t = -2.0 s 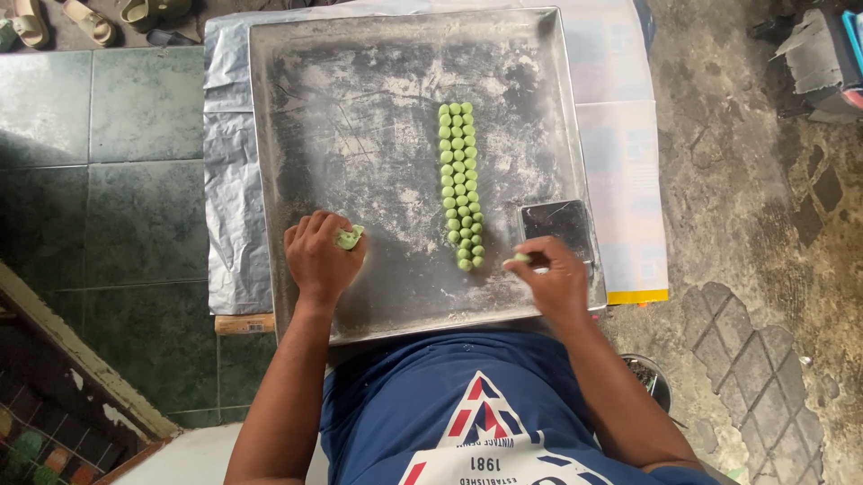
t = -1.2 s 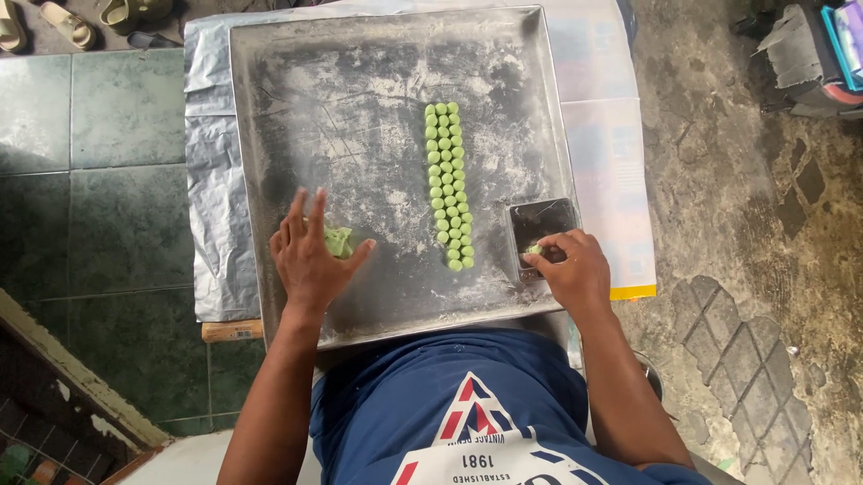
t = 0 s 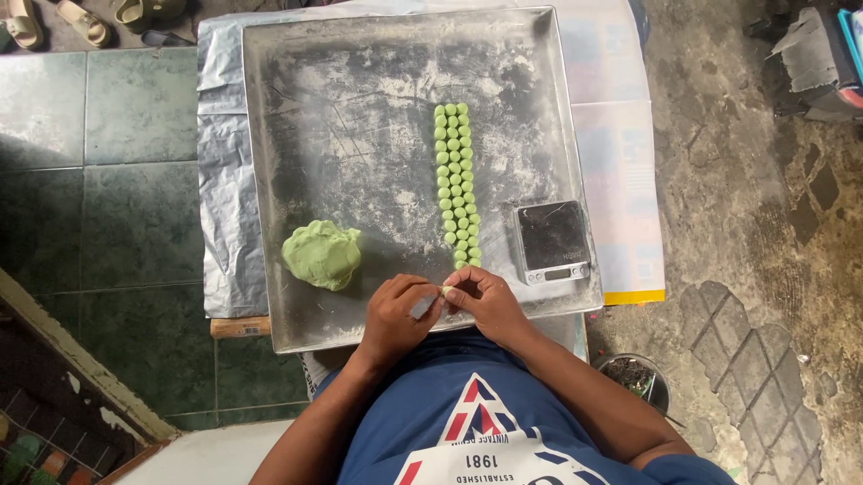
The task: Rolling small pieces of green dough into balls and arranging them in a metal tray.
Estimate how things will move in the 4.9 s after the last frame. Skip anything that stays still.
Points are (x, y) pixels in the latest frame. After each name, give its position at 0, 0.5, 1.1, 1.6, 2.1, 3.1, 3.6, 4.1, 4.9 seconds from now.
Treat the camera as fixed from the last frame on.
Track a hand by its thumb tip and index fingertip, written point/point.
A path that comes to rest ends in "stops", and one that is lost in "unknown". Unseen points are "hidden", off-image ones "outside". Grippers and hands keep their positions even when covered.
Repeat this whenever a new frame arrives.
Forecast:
left hand: (440, 293)/(437, 292) (401, 282)/(400, 283) (327, 257)/(300, 244) (318, 259)/(308, 259) (333, 272)/(327, 258) (318, 252)/(411, 221) (388, 268)/(447, 235) (438, 334)/(404, 257) (365, 244)/(457, 234)
right hand: (446, 289)/(446, 283) (441, 294)/(443, 287) (432, 306)/(442, 293) (433, 298)/(428, 291) (438, 293)/(430, 291) (392, 372)/(353, 278) (407, 345)/(391, 250) (406, 353)/(398, 243) (415, 385)/(379, 302)

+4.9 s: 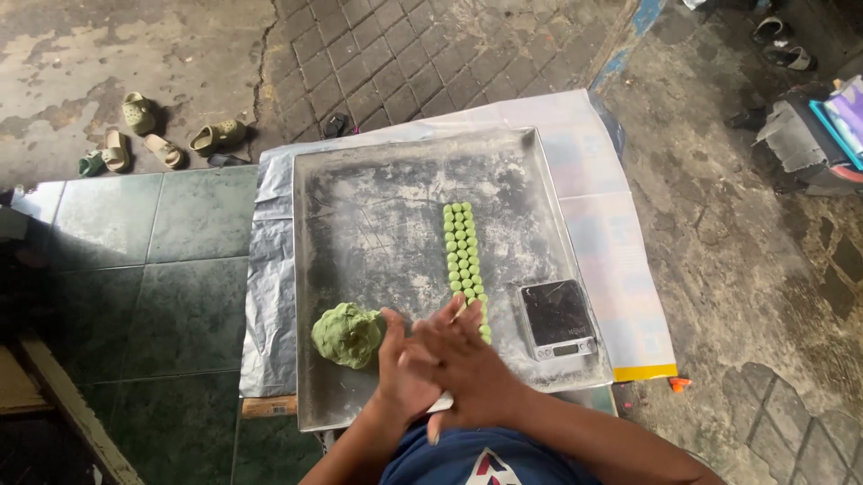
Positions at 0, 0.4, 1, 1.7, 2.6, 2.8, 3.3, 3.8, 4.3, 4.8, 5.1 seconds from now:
left hand: (384, 311)/(462, 300) (389, 321)/(471, 301) (403, 327)/(460, 319) (433, 375)/(440, 314) (467, 389)/(421, 324) (403, 337)/(474, 307) (393, 317)/(475, 304) (387, 320)/(470, 301) (384, 314)/(472, 303) (381, 312)/(466, 299) (470, 358)/(465, 312)
right hand: (428, 438)/(394, 359) (421, 464)/(384, 376) (436, 412)/(419, 324) (426, 442)/(401, 344) (422, 397)/(421, 313) (424, 468)/(387, 379) (429, 466)/(391, 380) (430, 458)/(394, 377) (429, 446)/(396, 369) (438, 434)/(414, 346) (412, 466)/(391, 376)

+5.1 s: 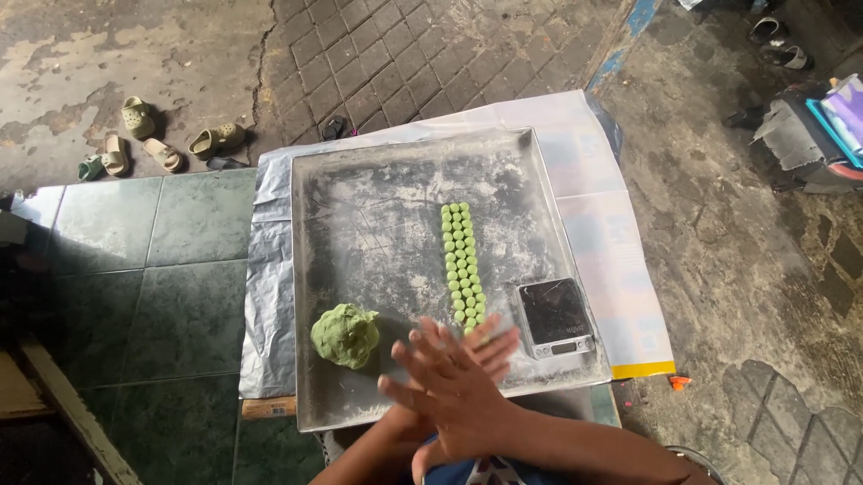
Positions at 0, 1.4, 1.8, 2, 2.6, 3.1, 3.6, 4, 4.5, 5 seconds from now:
left hand: (468, 359)/(463, 313) (420, 314)/(492, 306) (464, 423)/(451, 334) (407, 316)/(490, 301) (390, 310)/(471, 295) (403, 322)/(475, 298) (398, 311)/(483, 306) (411, 324)/(494, 311) (405, 314)/(494, 304) (405, 321)/(494, 303)
right hand: (410, 466)/(389, 376) (427, 474)/(396, 366) (440, 374)/(424, 320) (430, 471)/(392, 382) (437, 428)/(417, 339) (441, 435)/(420, 345) (436, 427)/(419, 340) (425, 465)/(387, 379) (417, 464)/(383, 376) (417, 472)/(383, 379)

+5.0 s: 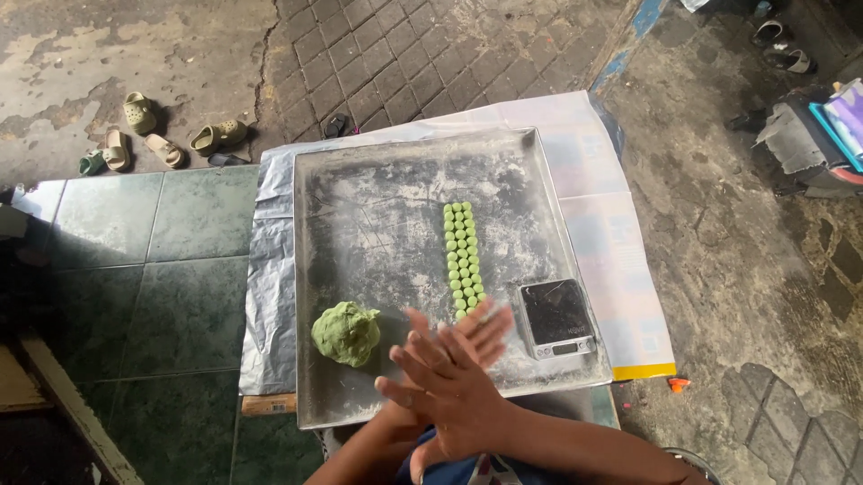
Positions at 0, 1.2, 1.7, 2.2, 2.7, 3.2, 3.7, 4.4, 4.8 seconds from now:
left hand: (404, 321)/(493, 303) (410, 313)/(475, 298) (408, 308)/(480, 302) (425, 342)/(448, 346) (471, 380)/(448, 319) (473, 396)/(441, 314) (408, 318)/(488, 301) (411, 326)/(497, 309) (407, 318)/(488, 299)
right hand: (416, 472)/(382, 379) (434, 406)/(418, 318) (440, 397)/(431, 309) (445, 387)/(439, 307) (439, 410)/(435, 313) (439, 413)/(431, 313) (437, 419)/(431, 307) (430, 476)/(393, 372) (420, 459)/(398, 351)

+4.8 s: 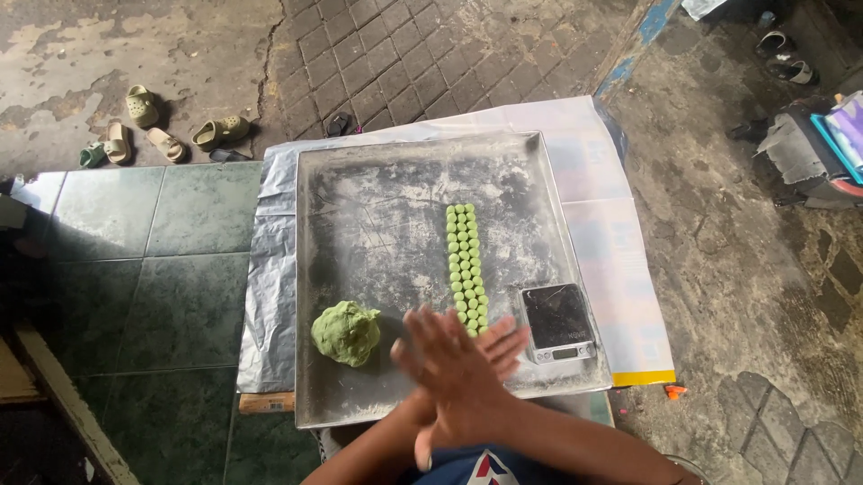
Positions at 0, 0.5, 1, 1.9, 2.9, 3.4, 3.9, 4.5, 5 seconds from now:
small green dough ball: hidden hidden hidden hidden (452, 342) (443, 340) (458, 332) (485, 331) (458, 338)
left hand: (409, 315)/(491, 298) (403, 310)/(483, 294) (398, 309)/(480, 292) (447, 335)/(489, 313) (408, 300)/(473, 297) (402, 299)/(464, 284) (397, 302)/(449, 286) (416, 336)/(426, 318) (454, 349)/(455, 335)
right hand: (421, 456)/(401, 347) (421, 476)/(396, 365) (410, 464)/(390, 355) (418, 383)/(422, 304) (508, 331)/(457, 266) (444, 359)/(438, 325) (453, 342)/(451, 328) (487, 339)/(482, 328) (450, 352)/(456, 333)

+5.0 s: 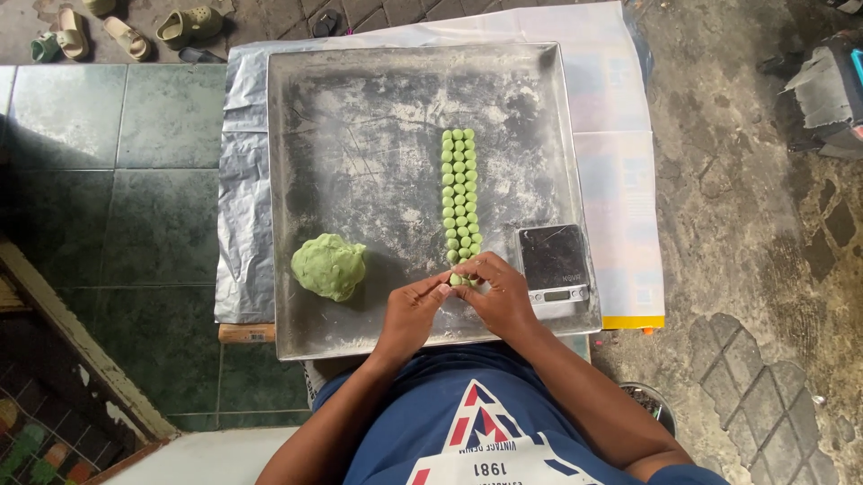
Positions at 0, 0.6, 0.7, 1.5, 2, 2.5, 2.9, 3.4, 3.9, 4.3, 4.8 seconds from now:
small green dough ball: (457, 280) (451, 264) stops
small green dough piece: hidden hidden hidden hidden hidden hidden hidden hidden (434, 292) (477, 292) (423, 275)
left hand: (450, 288)/(452, 272) (416, 281)/(414, 262) (400, 277)/(399, 259) (364, 260)/(353, 244) (364, 264)/(356, 251) (368, 258)/(353, 252) (365, 260)/(358, 237) (363, 261)/(358, 251) stops
right hand: (446, 291)/(454, 271) (443, 273)/(451, 258) (444, 273)/(451, 257) (406, 289)/(406, 270) (359, 262)/(359, 248) (371, 264)/(366, 254) (364, 259)/(367, 249) (372, 270)/(371, 263) (438, 293)/(433, 272) (479, 283)/(473, 285) (427, 281)/(421, 260)

